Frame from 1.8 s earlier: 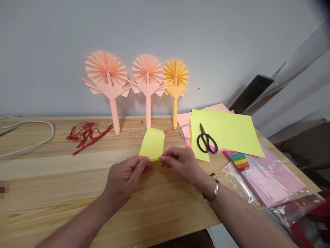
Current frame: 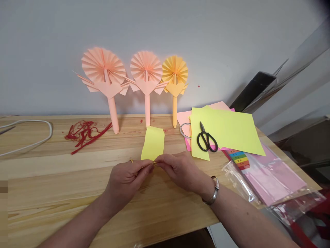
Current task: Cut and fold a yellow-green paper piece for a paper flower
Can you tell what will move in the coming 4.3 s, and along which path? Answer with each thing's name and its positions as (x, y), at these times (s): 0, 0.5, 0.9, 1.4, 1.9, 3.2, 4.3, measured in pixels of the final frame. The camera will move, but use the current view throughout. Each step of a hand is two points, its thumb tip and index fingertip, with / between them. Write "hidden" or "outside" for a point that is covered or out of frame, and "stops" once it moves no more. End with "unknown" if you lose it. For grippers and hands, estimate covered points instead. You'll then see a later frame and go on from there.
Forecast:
left hand: (151, 167)/(156, 165) (148, 163)/(150, 162) (145, 161)/(148, 160) (148, 164)/(150, 162) (147, 162)/(149, 160) (150, 163)/(152, 162) (149, 161)/(147, 150)
right hand: (159, 164)/(156, 163) (163, 157)/(162, 157) (170, 147)/(167, 150) (160, 158)/(159, 162) (164, 154)/(164, 160) (162, 160)/(160, 153) (164, 154)/(168, 163)

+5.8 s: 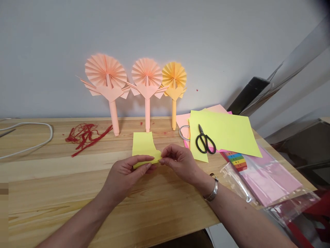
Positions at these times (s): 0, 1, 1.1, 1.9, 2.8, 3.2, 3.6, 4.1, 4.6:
left hand: (154, 163)/(153, 159) (153, 165)/(151, 149) (153, 164)/(150, 148) (151, 163)/(148, 147) (151, 163)/(149, 149) (149, 161)/(146, 152) (147, 160)/(144, 152) (146, 160)/(144, 157) (146, 159)/(145, 157)
right hand: (161, 161)/(162, 159) (161, 161)/(159, 160) (161, 161)/(158, 160) (161, 159)/(157, 159) (164, 156)/(160, 158) (167, 153)/(163, 156) stops

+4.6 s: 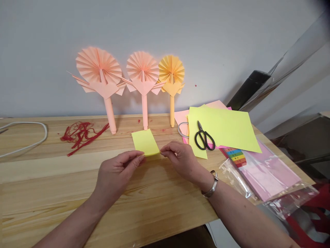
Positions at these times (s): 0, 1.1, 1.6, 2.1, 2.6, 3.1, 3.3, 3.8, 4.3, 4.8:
left hand: (143, 157)/(143, 155) (145, 159)/(143, 155) (143, 158)/(142, 156) (142, 158)/(142, 157) (143, 157)/(144, 157) (145, 162)/(149, 159) (147, 163)/(151, 160) stops

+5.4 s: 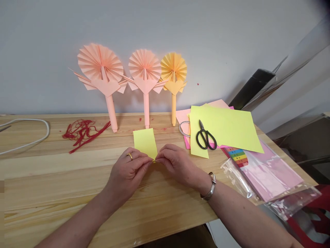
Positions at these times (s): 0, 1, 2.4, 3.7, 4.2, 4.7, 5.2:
small yellow-green paper strip with pleated end: (145, 145) (146, 145) (154, 144) (154, 143) (152, 144) (149, 150) (143, 142)
left hand: (149, 162)/(153, 161) (149, 162)/(154, 160) (143, 157)/(147, 157) (148, 163)/(153, 163) (147, 156)/(147, 155) (144, 154)/(147, 149) (143, 153)/(143, 148)
right hand: (158, 159)/(156, 162) (159, 159)/(156, 162) (166, 149)/(165, 153) (160, 157)/(161, 160) (164, 149)/(165, 153) (159, 159)/(166, 166) (155, 160)/(151, 153)

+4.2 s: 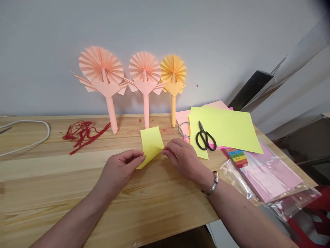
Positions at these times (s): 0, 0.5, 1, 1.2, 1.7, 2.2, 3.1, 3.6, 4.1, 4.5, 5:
small yellow-green paper strip with pleated end: (152, 145) (149, 151) (143, 143) (146, 144) (146, 148) (144, 146) (144, 149) (143, 148) (143, 148) (144, 148) (147, 145)
left hand: (147, 157)/(147, 156) (144, 155)/(147, 150) (143, 154)/(143, 149) (146, 156)/(146, 150) (149, 160)/(150, 160) (147, 158)/(147, 160) (152, 164)/(153, 159) (151, 164)/(153, 162) (151, 164)/(153, 162) (151, 164)/(154, 163) (150, 162)/(151, 157)
right hand: (164, 150)/(165, 154) (159, 160)/(166, 167) (155, 161)/(151, 154) (156, 158)/(155, 159) (161, 156)/(165, 165) (159, 156)/(165, 155) (158, 159)/(155, 157) (159, 158)/(154, 157) (159, 158)/(155, 156) (161, 157)/(156, 158) (163, 154)/(159, 158)

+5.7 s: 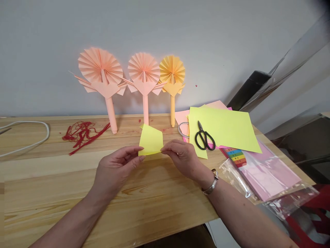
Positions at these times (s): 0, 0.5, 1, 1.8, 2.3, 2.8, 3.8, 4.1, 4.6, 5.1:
left hand: (145, 157)/(141, 149) (142, 158)/(143, 151) (141, 157)/(144, 152) (140, 157)/(143, 155) (140, 157)/(143, 155) (142, 158)/(147, 157) (147, 162)/(153, 162) (146, 162)/(153, 162) (143, 159)/(147, 158) (141, 156)/(144, 154)
right hand: (165, 150)/(161, 154) (165, 150)/(160, 154) (164, 150)/(161, 154) (165, 150)/(161, 154) (164, 150)/(161, 154) (164, 153)/(159, 156) (158, 161)/(153, 164) (157, 161)/(154, 164) (162, 155)/(158, 159) (165, 150)/(163, 153)

